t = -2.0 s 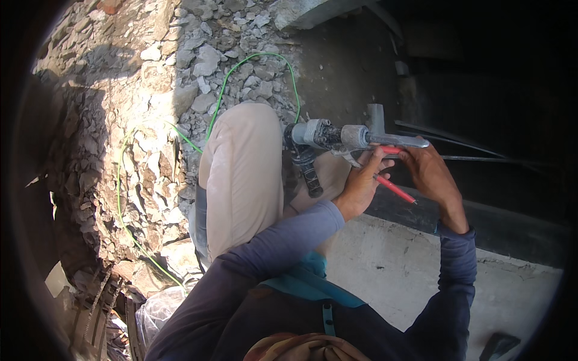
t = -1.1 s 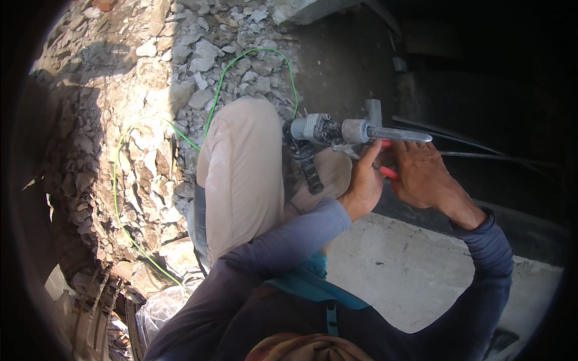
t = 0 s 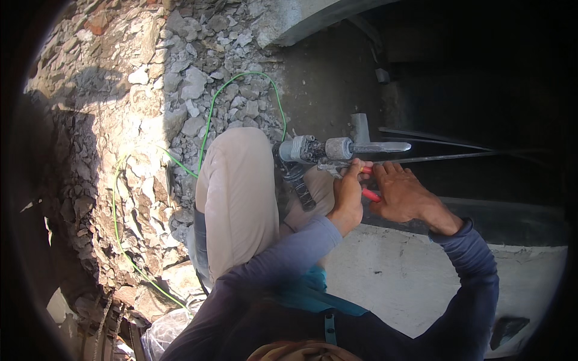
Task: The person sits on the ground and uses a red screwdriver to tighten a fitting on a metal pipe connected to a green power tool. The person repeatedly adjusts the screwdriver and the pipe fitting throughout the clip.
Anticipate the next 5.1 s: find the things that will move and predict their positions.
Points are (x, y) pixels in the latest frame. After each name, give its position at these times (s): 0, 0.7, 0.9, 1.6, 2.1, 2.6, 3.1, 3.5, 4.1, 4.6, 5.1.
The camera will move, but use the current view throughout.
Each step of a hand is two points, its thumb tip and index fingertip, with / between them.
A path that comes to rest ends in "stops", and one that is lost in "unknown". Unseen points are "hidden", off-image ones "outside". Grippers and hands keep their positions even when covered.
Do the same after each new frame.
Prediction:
red-handled pliers: (358, 178) (346, 205) (333, 205) (322, 184) (353, 170) (356, 172) (349, 229) (334, 250) (330, 204) (302, 173) (312, 149)
green and grey demolition hammer with chisel: (301, 153) (301, 153) (301, 153) (301, 153) (301, 153) (301, 153) (301, 153) (303, 158) (276, 140) (266, 143) (267, 155)
left hand: (356, 160)/(364, 161) (351, 192)/(353, 198) (329, 194)/(334, 203) (308, 157)/(332, 178) (347, 148)/(363, 170) (356, 168)/(359, 193) (331, 164)/(335, 131) (336, 166)/(342, 138) (321, 120)/(317, 98) (314, 123)/(306, 92) (305, 126)/(296, 94)
right hand: (375, 204)/(378, 173) (364, 206)/(362, 201) (366, 204)/(366, 200) (356, 195)/(353, 205) (363, 204)/(358, 212) (362, 194)/(359, 207) (349, 240)/(343, 250) (336, 255)/(331, 260) (322, 213)/(316, 208) (298, 180)/(300, 178) (310, 154)/(309, 150)

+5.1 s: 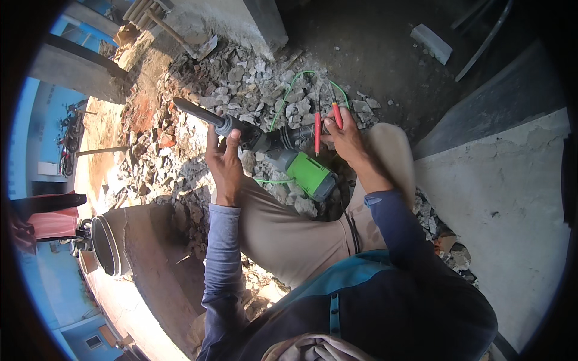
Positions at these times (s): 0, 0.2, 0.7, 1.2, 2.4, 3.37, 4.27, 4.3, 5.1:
red-handled pliers: (326, 112) (311, 99) (303, 100) (295, 106) (375, 164) (349, 162) (341, 166) (341, 167) (338, 158)
green and grey demolition hammer with chisel: (274, 150) (275, 152) (278, 160) (291, 165) stops
left hand: (237, 129)/(228, 114) (238, 142)/(219, 130) (259, 163)/(240, 147) (279, 177)/(257, 164) (366, 166)/(374, 170) (333, 164)/(350, 176) (329, 169)/(365, 154) (327, 168)/(363, 149) (338, 165)/(351, 126)
right hand: (325, 119)/(327, 115) (311, 105)/(313, 103) (302, 104)/(302, 101) (295, 111)/(292, 105) (393, 169)/(374, 154) (359, 151)/(355, 119) (384, 204)/(369, 171) (380, 206)/(370, 173) (369, 110)/(344, 108)

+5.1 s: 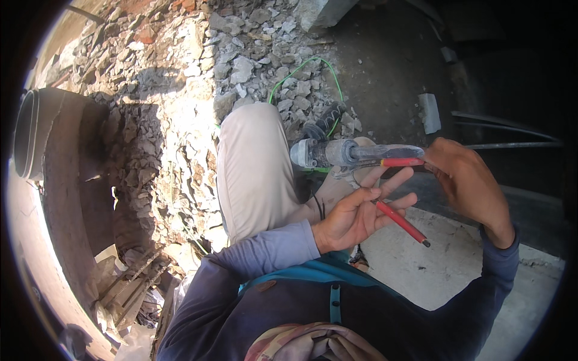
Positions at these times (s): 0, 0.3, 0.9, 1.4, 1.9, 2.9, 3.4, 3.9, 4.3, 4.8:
red-handled pliers: (377, 181) (380, 179) (380, 174) (378, 172) (376, 173) (377, 193) (373, 176) (371, 172) stops
left hand: (379, 189)/(393, 160) (378, 187)/(390, 155) (382, 175)/(388, 145) (373, 170)/(385, 144) (369, 167)/(391, 154) (375, 195)/(390, 187) (366, 176)/(381, 180) (359, 172)/(373, 180) (361, 167)/(375, 174) (355, 167)/(371, 173)
right hand: (433, 171)/(418, 155) (430, 162)/(417, 146) (419, 184)/(416, 139) (420, 212)/(413, 160) (425, 187)/(422, 168) (412, 196)/(404, 181) (410, 169)/(401, 160) (403, 158)/(399, 149) (415, 190)/(412, 145) (415, 208)/(411, 154)

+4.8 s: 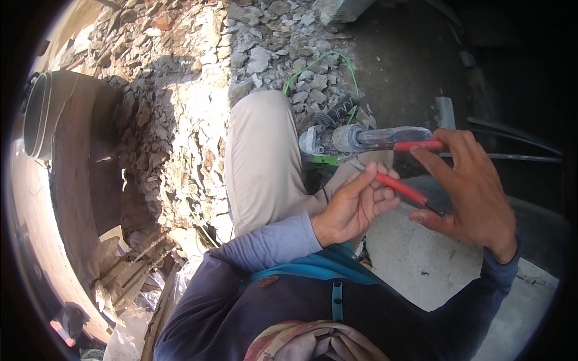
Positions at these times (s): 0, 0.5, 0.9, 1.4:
red-handled pliers: (381, 164) (380, 170) stops
left hand: (366, 162)/(382, 171) (369, 166)/(394, 181) (378, 165)/(401, 160) (389, 175)/(399, 144)
right hand: (423, 209)/(423, 153) (416, 210)/(423, 157) (408, 224)/(426, 167) (435, 171)/(425, 152)

